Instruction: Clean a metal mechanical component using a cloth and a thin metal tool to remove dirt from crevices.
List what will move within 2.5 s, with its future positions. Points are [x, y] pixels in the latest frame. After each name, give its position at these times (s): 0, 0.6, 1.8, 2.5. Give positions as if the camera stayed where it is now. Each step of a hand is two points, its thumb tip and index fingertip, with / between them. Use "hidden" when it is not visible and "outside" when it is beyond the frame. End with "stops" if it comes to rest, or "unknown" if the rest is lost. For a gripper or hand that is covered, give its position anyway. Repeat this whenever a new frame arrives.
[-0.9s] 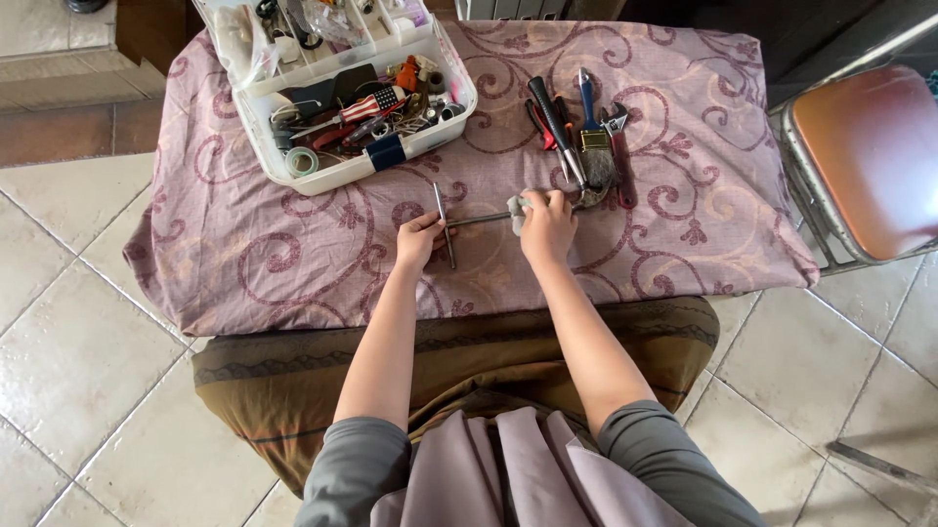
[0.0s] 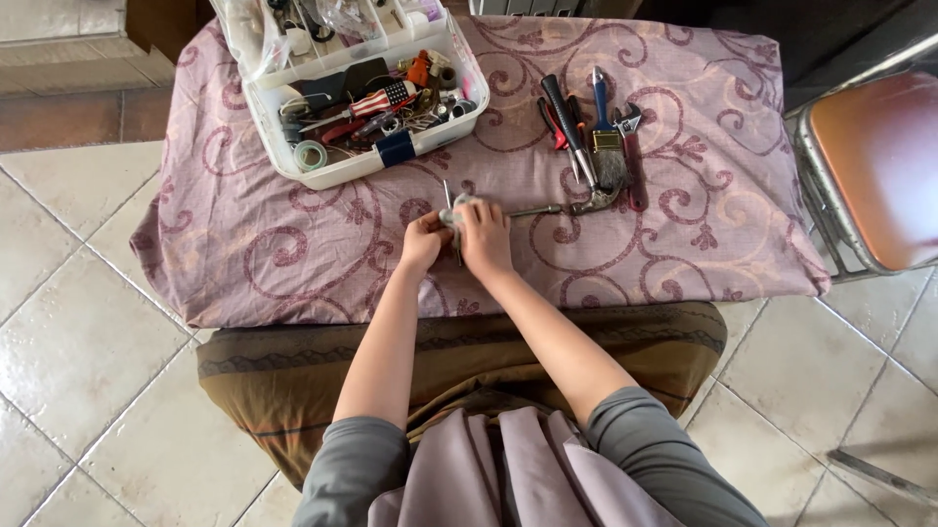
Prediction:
small grey cloth: [462, 206] [468, 210] [519, 217] [516, 213]
left hand: [449, 232]/[450, 212] [451, 224]/[448, 208] [457, 213]/[462, 203] [447, 216]/[438, 197]
right hand: [460, 217]/[461, 211] [466, 225]/[465, 210] [525, 216]/[518, 198] [530, 222]/[512, 209]

